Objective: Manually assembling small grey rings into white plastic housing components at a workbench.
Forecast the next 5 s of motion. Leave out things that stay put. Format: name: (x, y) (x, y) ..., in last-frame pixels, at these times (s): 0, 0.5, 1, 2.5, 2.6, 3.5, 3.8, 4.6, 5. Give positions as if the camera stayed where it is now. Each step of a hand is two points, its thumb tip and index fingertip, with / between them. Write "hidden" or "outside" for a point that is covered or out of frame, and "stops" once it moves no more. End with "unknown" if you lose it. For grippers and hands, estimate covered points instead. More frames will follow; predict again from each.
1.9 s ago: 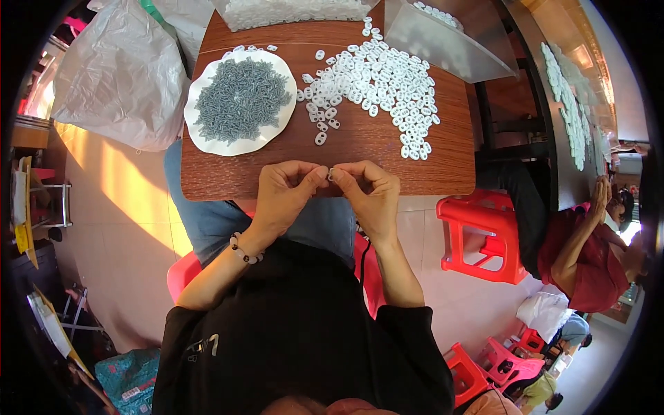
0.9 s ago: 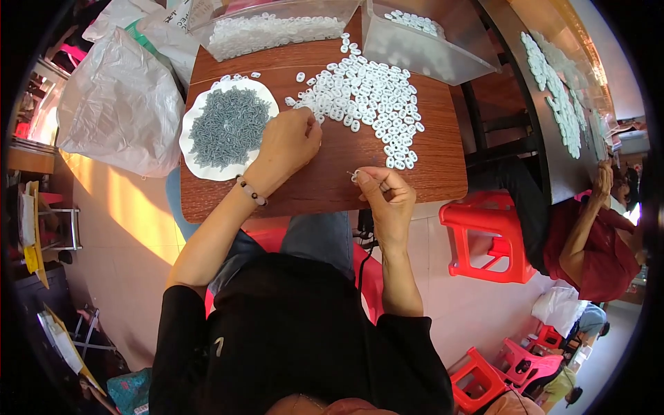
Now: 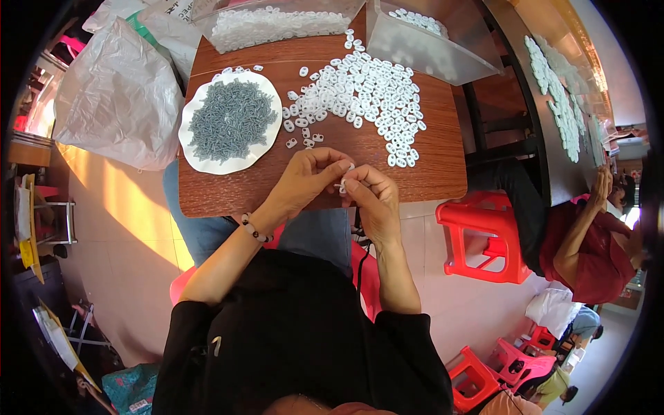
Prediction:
white plastic insert: (343, 187) (359, 175) (356, 176) (337, 188) (336, 188) (339, 203) stops
white oval plastic housing: (351, 167) (345, 176) (337, 180) (329, 179) (329, 180) (334, 196) (335, 197) (337, 202) (340, 201)
left hand: (347, 164)/(351, 167) (339, 172)/(343, 168) (331, 180)/(337, 180) (319, 177)/(327, 180) (320, 179)/(327, 180) (326, 194)/(335, 201) (327, 195)/(334, 204) (329, 205)/(335, 214) (330, 203)/(338, 213)
right hand: (352, 181)/(344, 182) (369, 171)/(360, 172) (368, 172)/(360, 174) (344, 184)/(343, 187) (343, 183)/(342, 187) (345, 206)/(320, 176) (345, 206)/(320, 182) (342, 213)/(320, 192) (342, 216)/(322, 194)

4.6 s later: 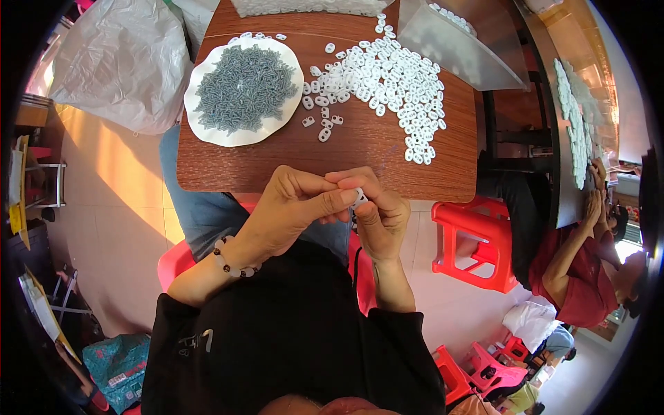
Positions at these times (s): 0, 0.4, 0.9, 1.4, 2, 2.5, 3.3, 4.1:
white plastic insert: (360, 200) (363, 196) (362, 196) (366, 200) (370, 175) (369, 170) (369, 174) (358, 170)
white oval plastic housing: (358, 194) (362, 194) (361, 192) (365, 197) (366, 173) (364, 168) (365, 172) (354, 168)
left hand: (350, 196)/(354, 206) (352, 195)/(358, 206) (354, 190)/(357, 207) (355, 197)/(358, 212) (352, 168)/(365, 184) (353, 162)/(367, 176) (356, 172)/(368, 186) (345, 168)/(356, 181)
right hand: (364, 207)/(340, 181) (365, 210)/(342, 183) (366, 208)/(338, 175) (368, 213)/(340, 186) (383, 181)/(350, 154) (398, 166)/(355, 143) (382, 178)/(358, 153) (367, 172)/(348, 152)

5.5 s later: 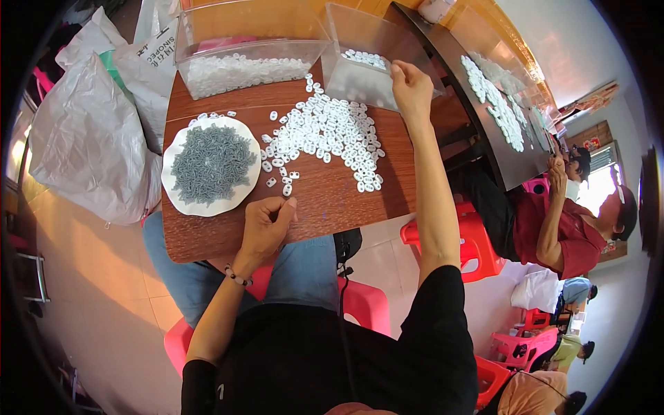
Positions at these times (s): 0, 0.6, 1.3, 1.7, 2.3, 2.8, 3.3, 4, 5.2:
white oval plastic housing: hidden hidden (377, 184) (370, 184) (300, 213) (279, 206) (307, 206) (296, 201) (288, 199)
white plastic insert: (294, 175) (294, 175) (294, 175) (294, 175) (294, 175) (294, 175) (298, 170) (322, 192) (300, 198)
left hand: (293, 201)/(293, 223) (293, 202)/(292, 224) (293, 201)/(293, 224) (295, 203)/(297, 215) (295, 219)/(293, 210) (277, 206)/(276, 206) (280, 205)/(277, 204) (293, 206)/(295, 197) (219, 160)/(216, 158)
right hand: (393, 69)/(398, 65) (386, 164)/(387, 161) (381, 190)/(382, 179) (374, 187)/(372, 177) (307, 210)/(303, 205) (298, 192)/(297, 188) (306, 170)/(306, 164) (323, 194)/(321, 188) (310, 199)/(306, 195)

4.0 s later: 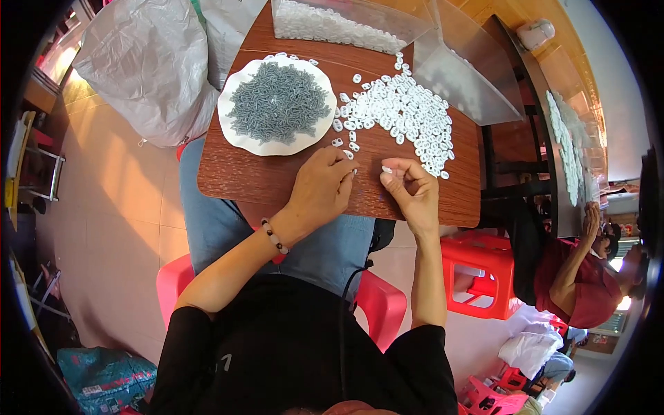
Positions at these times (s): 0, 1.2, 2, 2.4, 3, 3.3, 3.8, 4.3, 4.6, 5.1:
white plastic insert: (387, 170) (365, 167) (367, 182) (359, 178) (349, 183) (354, 182) (363, 178) (359, 180) (364, 184) (364, 186)
left hand: (350, 175)/(356, 167) (289, 100)/(285, 97) (349, 178)/(345, 182) (352, 169)/(354, 177) (346, 177)/(342, 179) (342, 178)/(339, 175) (347, 184)/(348, 189) (349, 185)/(349, 192) (349, 187)/(348, 195) (347, 191)/(343, 196)
right hand: (386, 173)/(386, 166) (373, 172)/(369, 168) (373, 181)/(369, 185) (365, 181)/(364, 181) (351, 189)/(352, 186) (350, 187)/(348, 190) (370, 183)/(368, 188) (365, 188)/(362, 191) (369, 192)/(365, 196) (369, 193)/(367, 198)

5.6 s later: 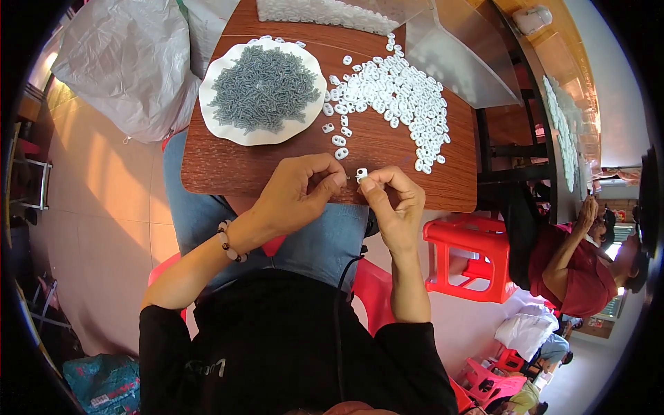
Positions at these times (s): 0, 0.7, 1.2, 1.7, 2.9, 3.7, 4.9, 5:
white plastic insert: (362, 174) (352, 181) (353, 178) (357, 173) (358, 174) (353, 177) (382, 166) (384, 166)
small grey spring: (351, 177) (346, 182) (347, 178) (348, 173) (349, 175) (346, 177) (373, 163) (375, 164)
left hand: (341, 180)/(337, 186) (340, 184)/(337, 187) (342, 174)/(342, 183) (340, 166)/(341, 173) (331, 164)/(337, 174) (338, 177)/(339, 180) (341, 161)/(338, 147) (344, 162)/(342, 146)
right hand: (366, 183)/(364, 188) (358, 187)/(360, 192) (356, 185)/(357, 191) (360, 179)/(360, 188) (361, 182)/(361, 190) (359, 183)/(356, 190) (384, 176)/(380, 180) (385, 176)/(381, 180)

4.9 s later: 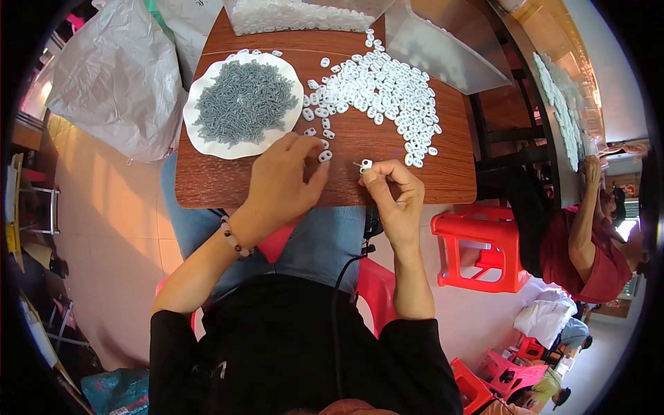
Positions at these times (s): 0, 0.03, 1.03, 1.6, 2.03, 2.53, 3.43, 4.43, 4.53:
white oval plastic housing: (325, 156) (326, 156) (333, 181) (337, 181) (324, 176) (320, 177) (321, 180) (335, 192) (337, 191)
white plastic insert: (366, 165) (368, 165) (360, 171) (344, 181) (347, 181) (340, 182) (336, 183) (343, 196) (344, 197)
small grey spring: (357, 163) (359, 164) (350, 170) (343, 176) (336, 180) (331, 181) (328, 183) hidden hidden
left hand: (325, 164)/(321, 150) (328, 164)/(324, 149) (329, 179)/(335, 174) (330, 182)/(341, 179) (316, 173)/(330, 169) (314, 174)/(328, 168) (314, 176)/(327, 172) (330, 185)/(343, 186) (332, 185)/(345, 186)
right hand: (368, 175)/(365, 179) (370, 175)/(367, 179) (363, 179)/(358, 183) (347, 191)/(343, 194) (348, 191)/(347, 192) (344, 190)/(344, 193) (340, 191)/(344, 195) (340, 203)/(345, 184) (344, 205)/(350, 175)

